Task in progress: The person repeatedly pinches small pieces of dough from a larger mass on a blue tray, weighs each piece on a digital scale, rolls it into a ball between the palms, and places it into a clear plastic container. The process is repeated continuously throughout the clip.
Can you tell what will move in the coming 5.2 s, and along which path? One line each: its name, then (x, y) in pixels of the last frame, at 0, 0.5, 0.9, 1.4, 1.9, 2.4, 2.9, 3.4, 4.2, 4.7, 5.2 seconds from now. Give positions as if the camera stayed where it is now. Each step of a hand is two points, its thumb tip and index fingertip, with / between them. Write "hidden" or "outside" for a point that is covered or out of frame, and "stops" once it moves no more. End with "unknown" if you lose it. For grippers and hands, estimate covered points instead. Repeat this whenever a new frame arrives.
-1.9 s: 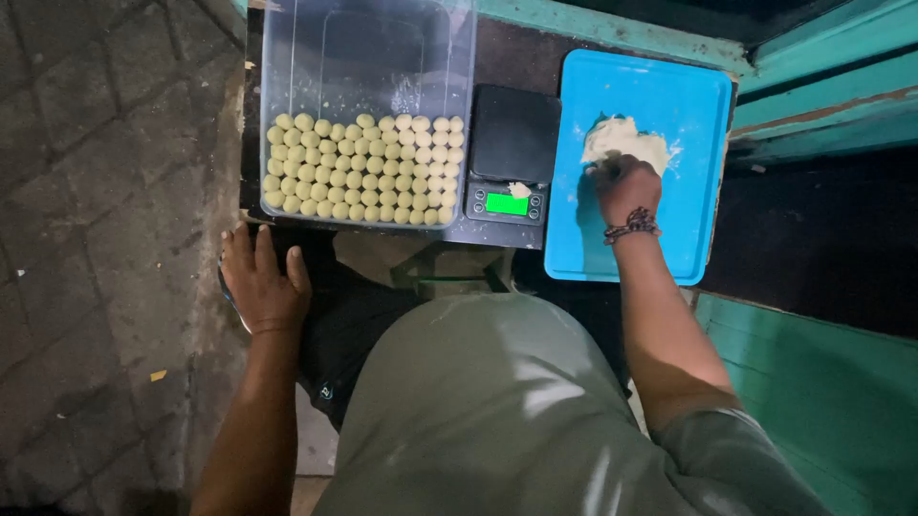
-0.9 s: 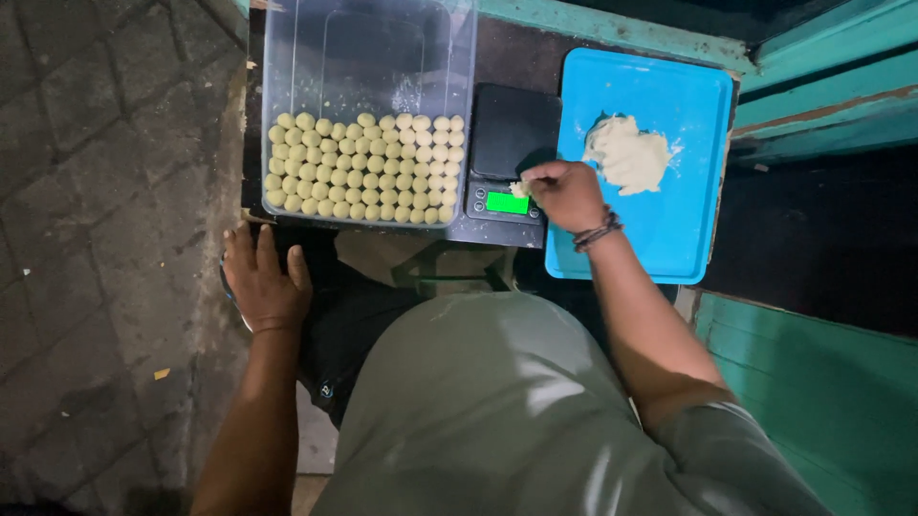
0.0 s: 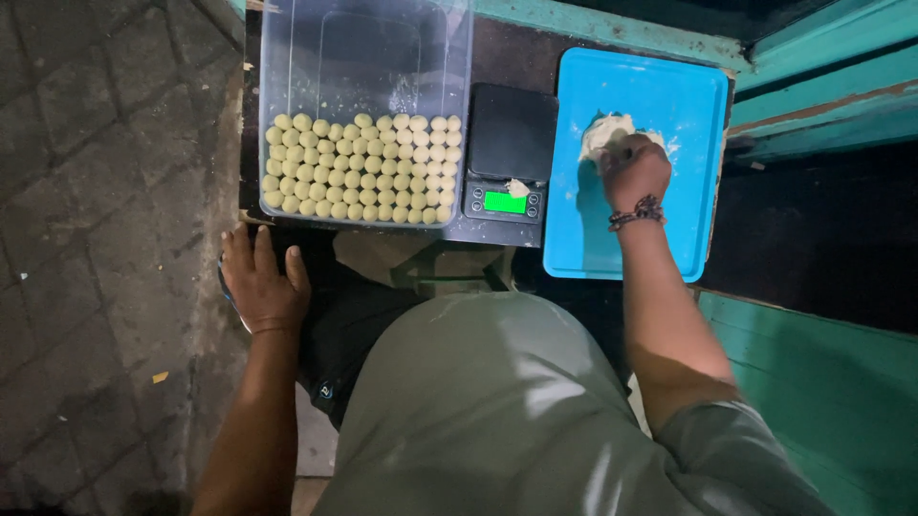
small dough piece: (516, 188) (516, 188) (516, 188) (516, 188) (515, 187) (503, 187) (501, 185) (512, 152) stops
right hand: (607, 158)/(622, 149) (601, 150)/(604, 149) (613, 140)/(624, 149) (539, 166)/(530, 163) (513, 183)/(509, 182) (504, 192)/(513, 177) (506, 185)/(516, 182) (514, 153)/(517, 149) (556, 152)/(552, 148) (541, 150)/(540, 143) (523, 155)/(527, 152)

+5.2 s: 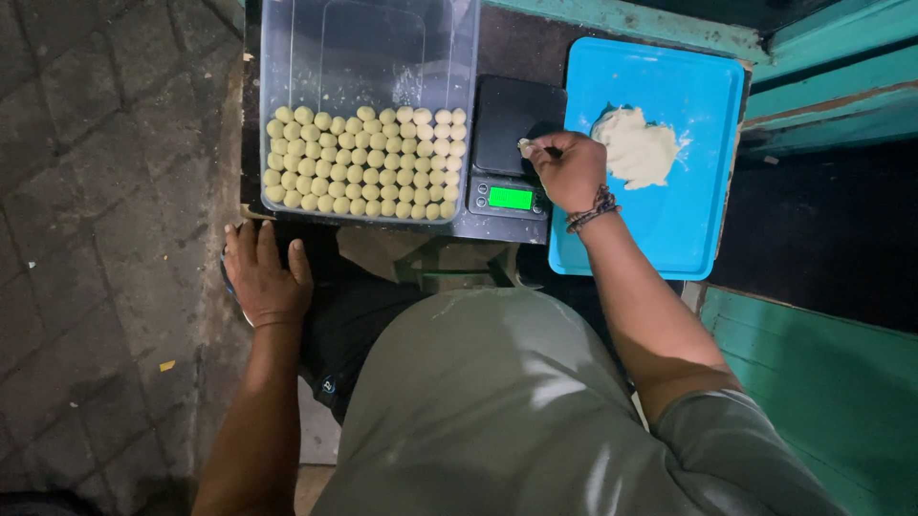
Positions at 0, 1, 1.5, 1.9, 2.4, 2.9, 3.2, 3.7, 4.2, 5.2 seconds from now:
small dough piece: (525, 148) (526, 146) (529, 149) (529, 149) (529, 149) (524, 145) (471, 170) hidden hidden hidden
left hand: (300, 241)/(268, 223) (300, 240)/(268, 224) (298, 241)/(267, 224) (300, 241)/(270, 225) (300, 241)/(269, 224) (297, 238)/(268, 221) (365, 224)/(349, 201) (447, 212)/(446, 161) (550, 324)/(558, 215) (544, 317)/(528, 185)
right hand: (530, 150)/(534, 147) (531, 153)/(529, 146) (573, 153)/(564, 144) (623, 155)/(622, 154) (557, 154)/(551, 135) (520, 155)/(519, 142) (475, 180)/(475, 152) (461, 236)/(445, 249) (605, 227)/(532, 127) (576, 196)/(452, 161)

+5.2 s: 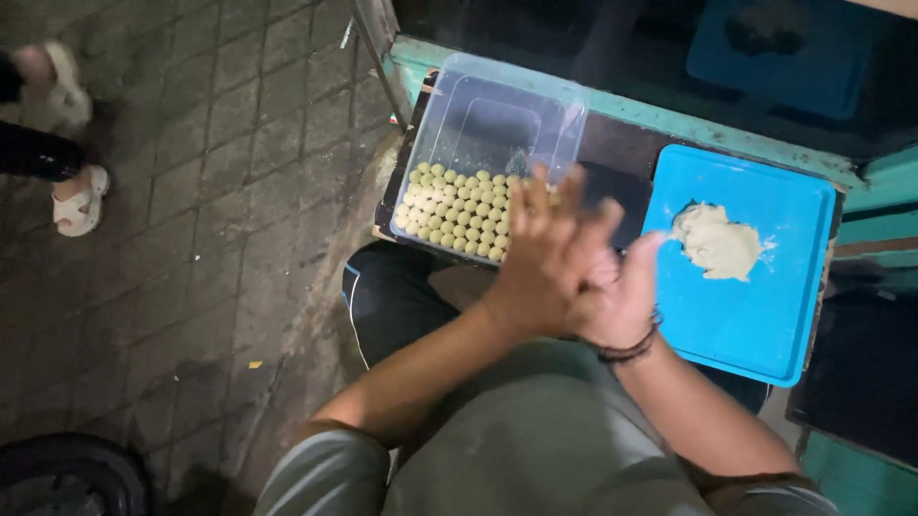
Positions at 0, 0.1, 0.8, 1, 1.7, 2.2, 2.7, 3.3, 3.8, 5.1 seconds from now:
small dough piece: hidden hidden hidden hidden hidden hidden (509, 156) (488, 165) (471, 173) (471, 173)
left hand: (609, 312)/(610, 207) (627, 342)/(631, 233) (616, 285)/(619, 205) (600, 285)/(596, 198) (524, 240)/(493, 172) (418, 270)/(391, 242) (417, 267)/(393, 240) (421, 266)/(400, 242) (415, 266)/(391, 241) (410, 266)/(388, 242)
right hand: (648, 235)/(552, 199) (673, 214)/(572, 171) (642, 289)/(649, 225) (618, 228)/(543, 194) (517, 249)/(499, 249) (505, 210)/(496, 192) (508, 155)/(515, 150) (483, 193)/(486, 182) (638, 209)/(645, 203) (680, 214)/(686, 207)

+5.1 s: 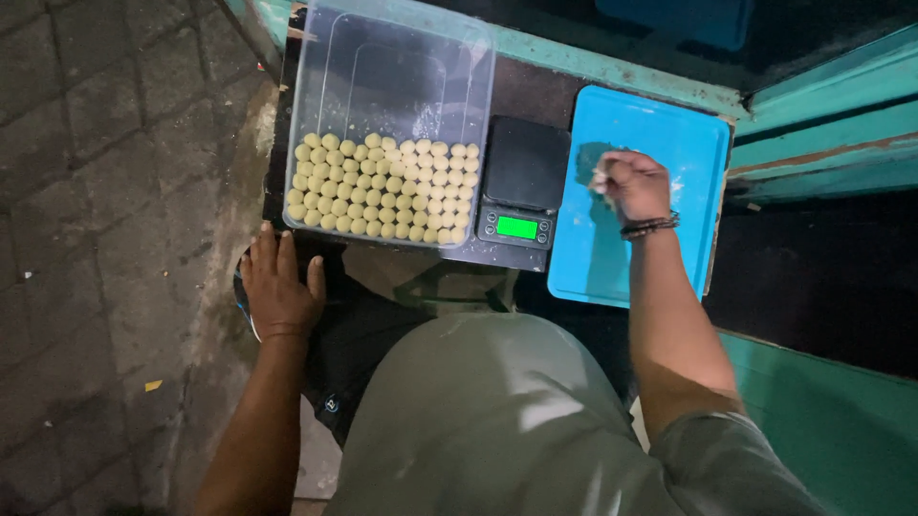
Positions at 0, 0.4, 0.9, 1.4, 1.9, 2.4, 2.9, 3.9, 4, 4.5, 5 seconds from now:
small dough piece: (598, 178) (545, 177) stops
right hand: (598, 164)/(602, 155) (553, 179)/(554, 167) (593, 168)/(591, 168) (607, 181)/(612, 177) (618, 177)/(627, 180) (564, 178)/(559, 172) (561, 174)/(556, 173) (610, 185)/(616, 186) (610, 184)/(616, 185) (612, 182)/(616, 179) (567, 171)/(569, 173)

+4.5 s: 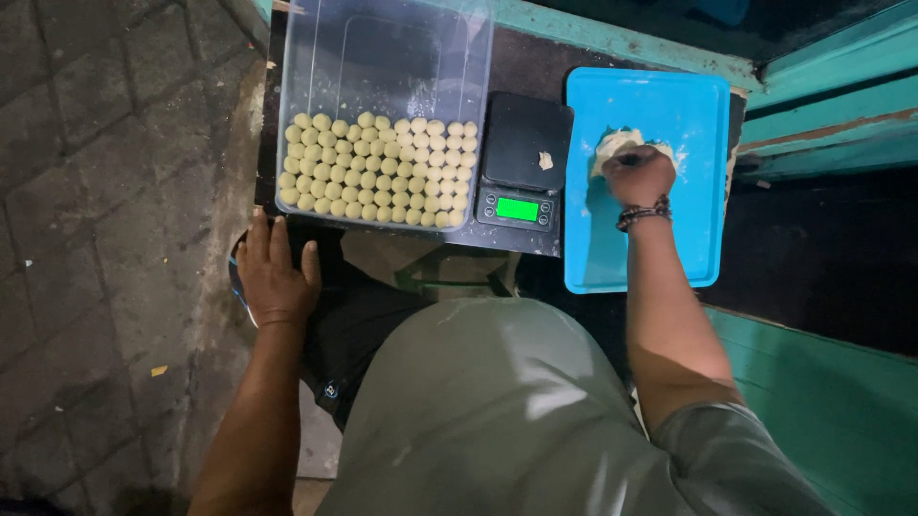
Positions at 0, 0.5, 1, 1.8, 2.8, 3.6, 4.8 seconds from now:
right hand: (615, 159)/(620, 156) (569, 148)/(571, 150) (558, 157)/(558, 149) (549, 159)/(540, 145) (613, 151)/(613, 151) (562, 163)/(561, 156) (566, 153)/(567, 149)

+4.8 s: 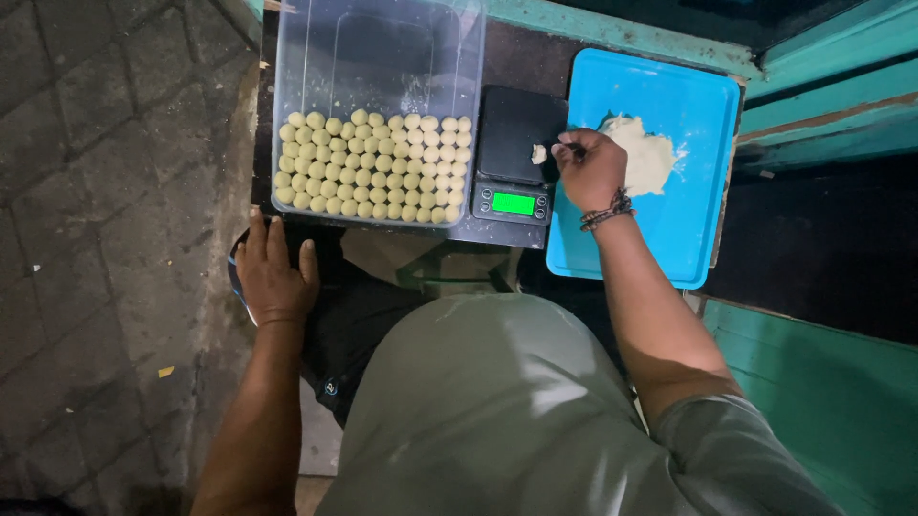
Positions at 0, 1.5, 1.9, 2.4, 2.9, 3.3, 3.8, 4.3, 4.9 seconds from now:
small dough piece: (539, 153) (469, 210) hidden hidden hidden hidden hidden hidden hidden
left hand: (311, 242)/(277, 218) (372, 252)/(350, 212) (456, 224)/(452, 162) (573, 323)/(593, 212) (584, 329)/(598, 217) (614, 223)/(542, 161) (566, 311)/(575, 181) (590, 331)/(596, 218) (580, 313)/(585, 193)
right hand: (562, 146)/(563, 142) (476, 207)/(484, 187) (437, 253)/(429, 244) (552, 201)/(513, 182) (640, 282)/(590, 220) (575, 231)/(471, 210) (569, 220)/(479, 199) (608, 170)/(495, 117) (589, 217)/(500, 142)

